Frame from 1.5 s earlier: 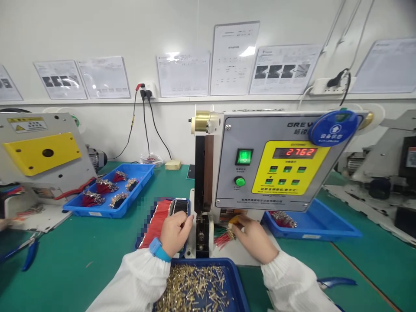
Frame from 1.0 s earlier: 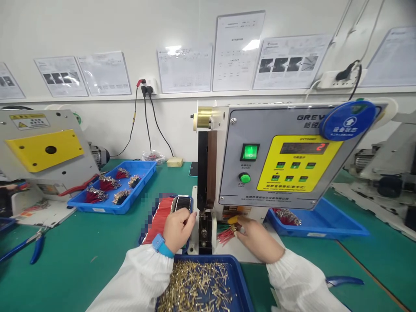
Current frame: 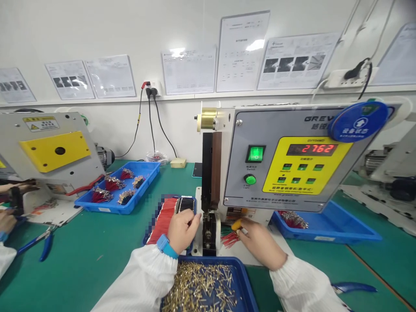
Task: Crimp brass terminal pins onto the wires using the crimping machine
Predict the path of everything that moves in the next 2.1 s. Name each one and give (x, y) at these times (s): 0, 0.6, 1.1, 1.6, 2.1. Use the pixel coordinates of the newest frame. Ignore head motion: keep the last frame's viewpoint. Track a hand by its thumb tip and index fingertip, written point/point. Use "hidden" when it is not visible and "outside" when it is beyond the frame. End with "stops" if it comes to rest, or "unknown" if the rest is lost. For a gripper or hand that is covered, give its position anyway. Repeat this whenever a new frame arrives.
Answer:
right hand: (241, 229)/(233, 230) (238, 226)/(234, 227) (221, 237)/(227, 249) (210, 283)/(215, 285) (215, 273)/(215, 277)

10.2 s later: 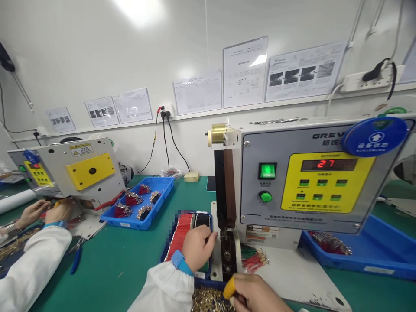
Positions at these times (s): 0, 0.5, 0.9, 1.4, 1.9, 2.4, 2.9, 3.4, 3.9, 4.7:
brass terminal pin: hidden hidden hidden hidden hidden hidden hidden hidden (227, 297) (231, 236)
bunch of short colored wires: hidden hidden (182, 227) (195, 224) (203, 236) (201, 229) (201, 228) (202, 227) (205, 227) (197, 211)
left hand: (212, 231)/(206, 244) (179, 227)/(181, 227) (178, 226)/(182, 229) (190, 225)/(197, 226) (197, 239)/(202, 244) (198, 234)/(202, 235) (198, 229)/(202, 233) (198, 229)/(202, 234) (200, 226)/(205, 231) (195, 208)/(197, 213)
right hand: (239, 299)/(233, 307) (234, 296)/(234, 308) (235, 295)/(237, 308) (235, 295)/(234, 306) (236, 296)/(236, 307) (235, 294)/(237, 308) (234, 295)/(234, 306) (235, 294)/(233, 304) (232, 294)/(231, 299) (229, 237)/(233, 241)

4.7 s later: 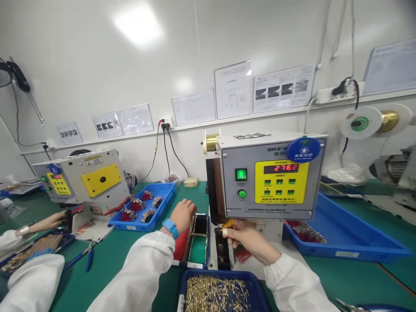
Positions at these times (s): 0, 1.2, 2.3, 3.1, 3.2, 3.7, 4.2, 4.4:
bunch of short colored wires: (196, 211) (206, 223) (214, 226) stops
left hand: (194, 208)/(196, 213) (203, 223)/(206, 227) (207, 225)/(213, 226) stops

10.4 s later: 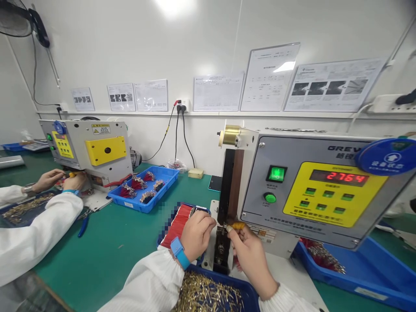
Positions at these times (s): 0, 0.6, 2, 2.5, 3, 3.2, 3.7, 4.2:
left hand: (212, 223)/(216, 226) (212, 223)/(216, 226) (212, 224)/(217, 226) (212, 223)/(216, 227) (213, 224)/(217, 227) (212, 223)/(216, 227) (212, 224)/(217, 227) (207, 218)/(213, 218)

